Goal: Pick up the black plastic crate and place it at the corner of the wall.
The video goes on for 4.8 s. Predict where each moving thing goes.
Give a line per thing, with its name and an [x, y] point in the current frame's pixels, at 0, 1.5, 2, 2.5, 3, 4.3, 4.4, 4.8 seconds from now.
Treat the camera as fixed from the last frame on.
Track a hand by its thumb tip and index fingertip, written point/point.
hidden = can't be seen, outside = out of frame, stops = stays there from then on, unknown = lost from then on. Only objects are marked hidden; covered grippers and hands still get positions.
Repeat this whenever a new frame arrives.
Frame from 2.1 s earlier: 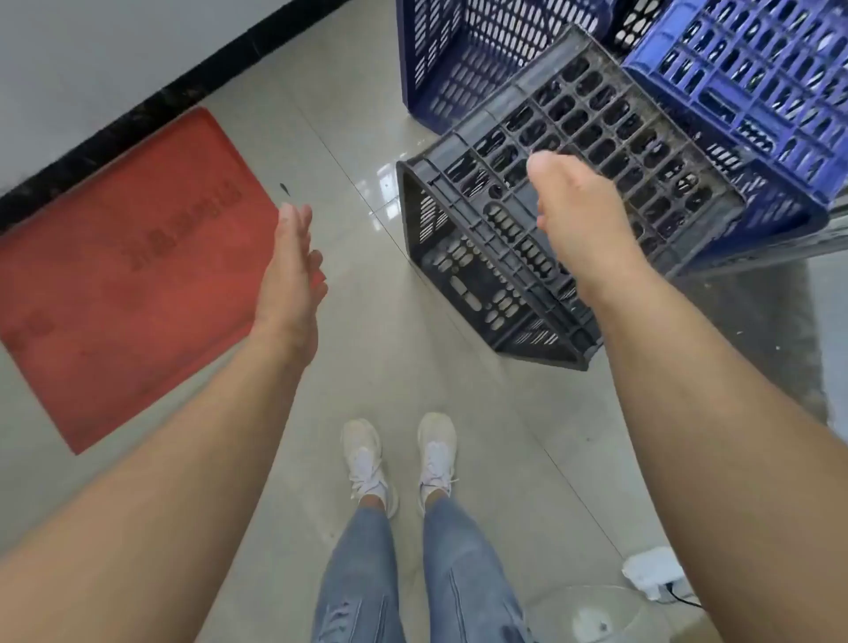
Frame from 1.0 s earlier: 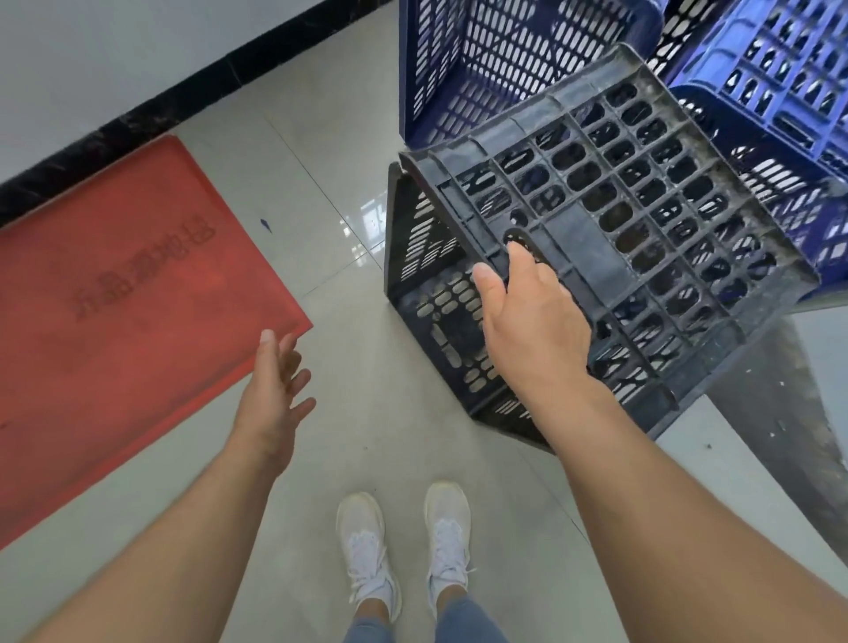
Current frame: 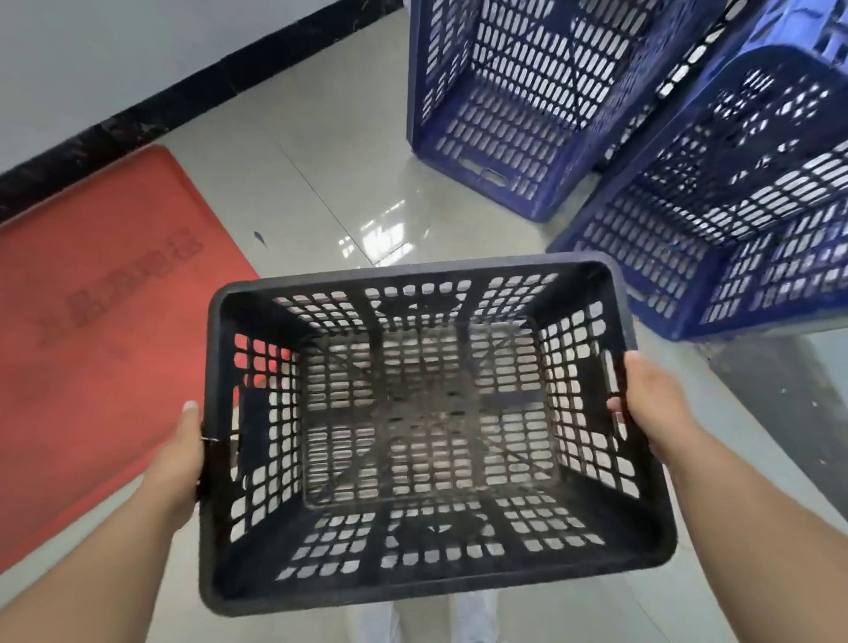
black plastic crate: [431, 424] outside outside outside outside outside stops
right hand: [625, 356]/[606, 378] outside unknown

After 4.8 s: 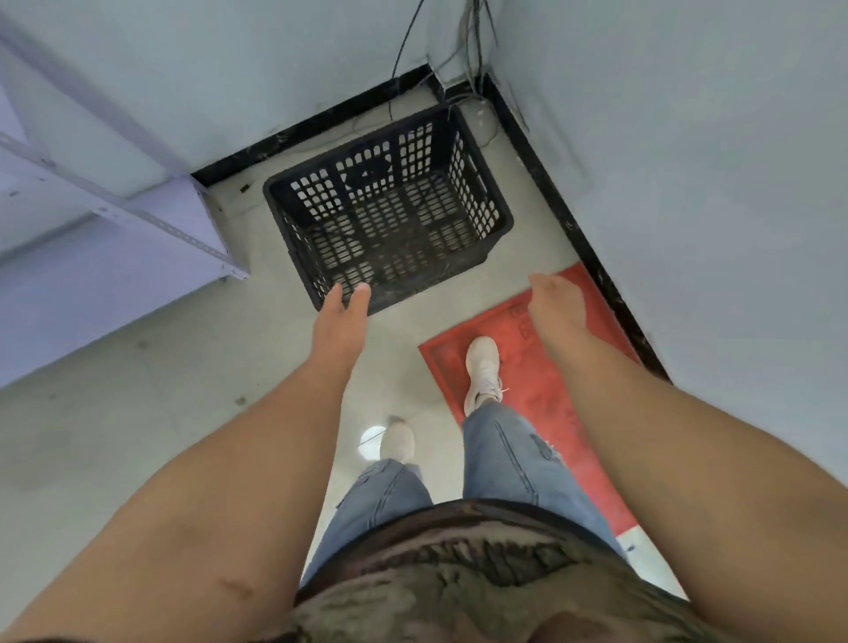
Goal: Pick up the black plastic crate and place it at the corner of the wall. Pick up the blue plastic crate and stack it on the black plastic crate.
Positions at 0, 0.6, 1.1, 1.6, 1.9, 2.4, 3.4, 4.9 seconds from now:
left hand: [361, 285]/[346, 285] [516, 360]/[499, 324] outside/[676, 596] outside outside outside outside [705, 630]/[681, 598]
right hand: [538, 279]/[527, 298] [747, 506]/[690, 477] outside outside outside outside outside outside

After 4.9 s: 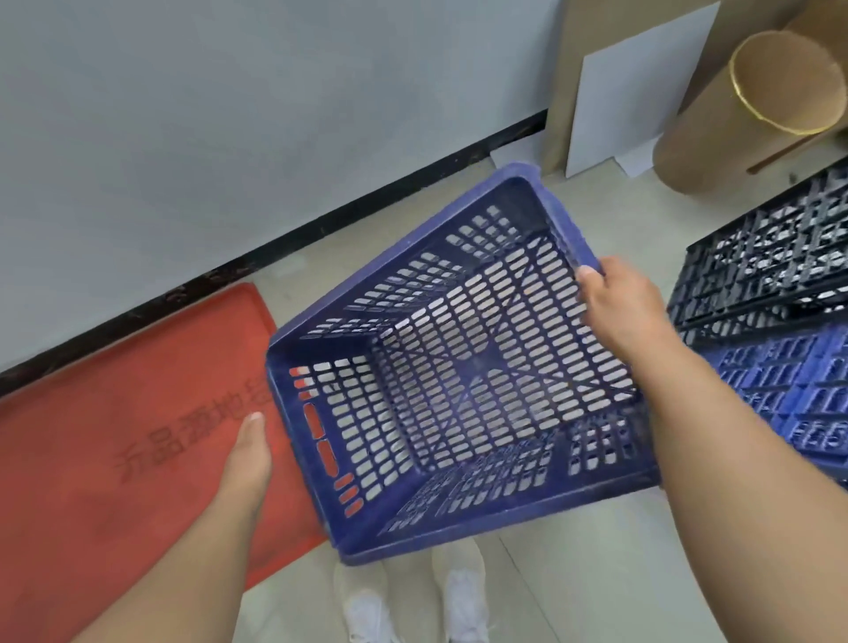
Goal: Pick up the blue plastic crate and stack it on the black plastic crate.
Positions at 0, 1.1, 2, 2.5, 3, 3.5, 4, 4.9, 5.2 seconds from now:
dark blue plastic crate: [470, 371] [234, 468] [208, 466] [184, 498] outside outside outside outside outside
left hand: [253, 411]/[252, 415] outside outside outside unknown
right hand: [582, 264]/[580, 283] [287, 384]/[271, 399] [180, 406]/[174, 425] [102, 410]/[97, 432] outside unknown

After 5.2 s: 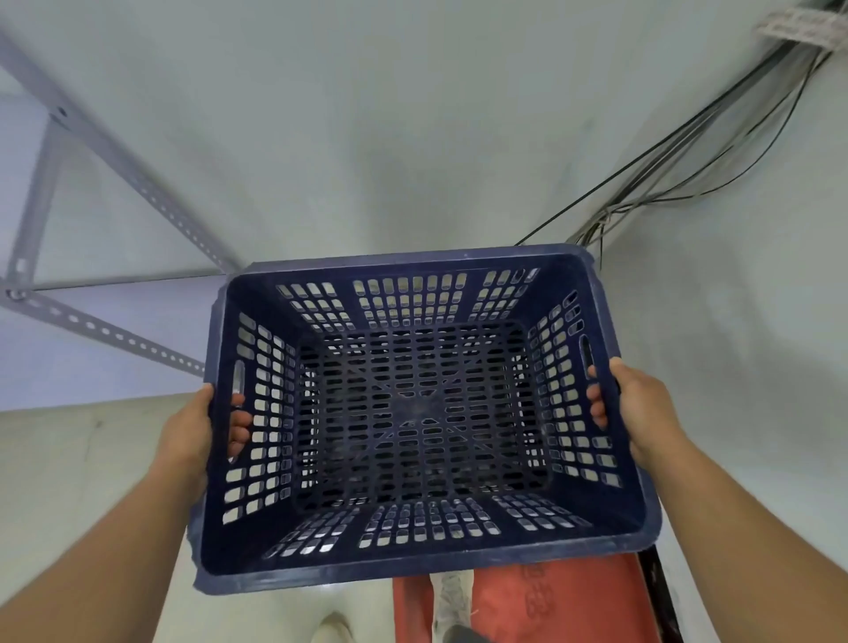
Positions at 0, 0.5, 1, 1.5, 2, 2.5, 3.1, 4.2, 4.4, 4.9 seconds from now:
left hand: [209, 384]/[245, 401] [202, 389]/[234, 403] [203, 395]/[233, 415] [208, 385]/[239, 402] [200, 394]/[238, 414] [206, 383]/[241, 403] [191, 404]/[222, 420] [214, 402]/[241, 419] [202, 406]/[228, 425] [195, 405]/[222, 422]
right hand: [610, 360]/[584, 374] [606, 346]/[581, 363] [602, 373]/[576, 391] [605, 353]/[580, 369] [604, 371]/[580, 385] [604, 352]/[583, 362] [606, 365]/[589, 385] [619, 367]/[604, 387] [608, 366]/[590, 384] [601, 364]/[586, 384]

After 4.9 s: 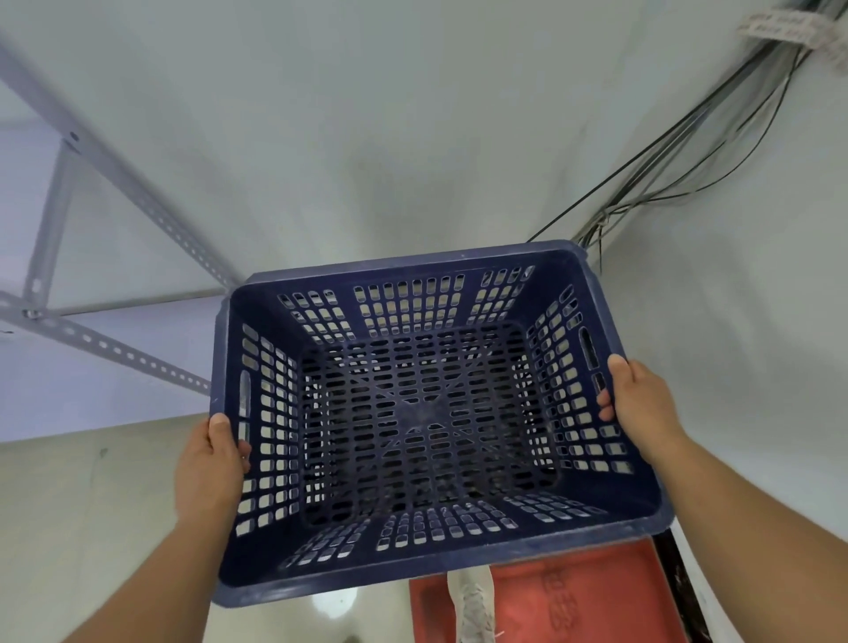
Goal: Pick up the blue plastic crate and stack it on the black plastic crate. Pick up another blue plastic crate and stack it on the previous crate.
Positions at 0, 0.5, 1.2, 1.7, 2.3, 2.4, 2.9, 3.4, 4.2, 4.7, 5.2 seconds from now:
dark blue plastic crate: [427, 416] [424, 404] [423, 402] [425, 404] [423, 374] [423, 374] [423, 374] [423, 374] hidden hidden hidden
left hand: [215, 414]/[240, 431] [232, 535]/[217, 503] [281, 527]/[202, 487] [233, 522]/[219, 492] outside outside outside unknown
right hand: [615, 355]/[601, 377] [623, 438]/[634, 437] [617, 468]/[665, 422] [631, 449]/[641, 425] outside outside unknown

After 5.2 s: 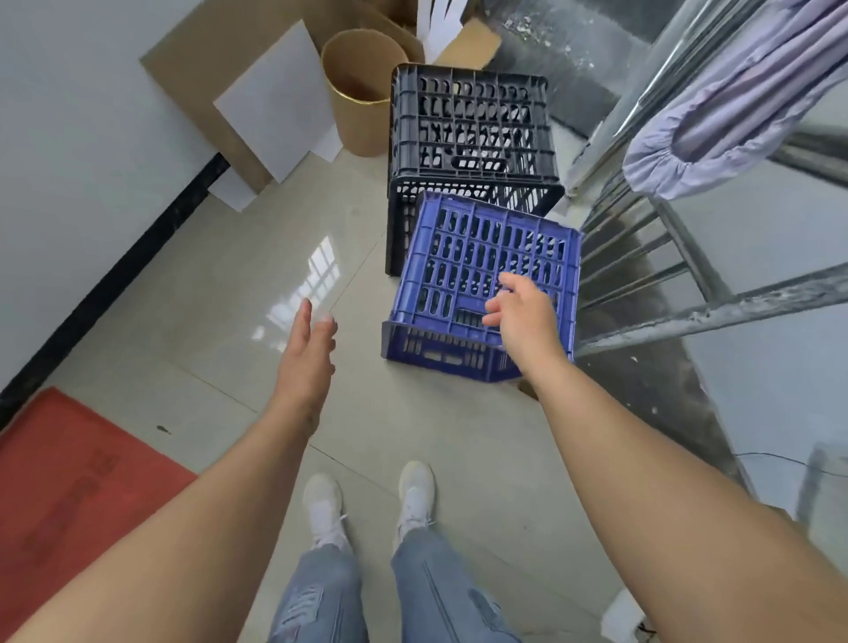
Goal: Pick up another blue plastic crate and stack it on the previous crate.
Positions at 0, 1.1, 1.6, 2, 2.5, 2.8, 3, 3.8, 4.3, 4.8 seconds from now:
blue plastic crate: [484, 285] [478, 286] [421, 335] [344, 368] [239, 409] [273, 402] [277, 402] [112, 515] [21, 588] [43, 576]
left hand: [325, 314]/[305, 295] [319, 356]/[335, 354] [212, 424]/[233, 417] [87, 491]/[120, 475] outside/[9, 536] [45, 509]/[52, 505] [99, 486]/[135, 482] outside outside outside
right hand: [509, 291]/[497, 274] [434, 341]/[444, 323] [340, 390]/[356, 378] [226, 403]/[255, 383] [165, 383]/[174, 404] [232, 353]/[231, 373] [251, 344]/[253, 360] [105, 431]/[110, 433] [21, 499]/[27, 506] [10, 500]/[11, 516]

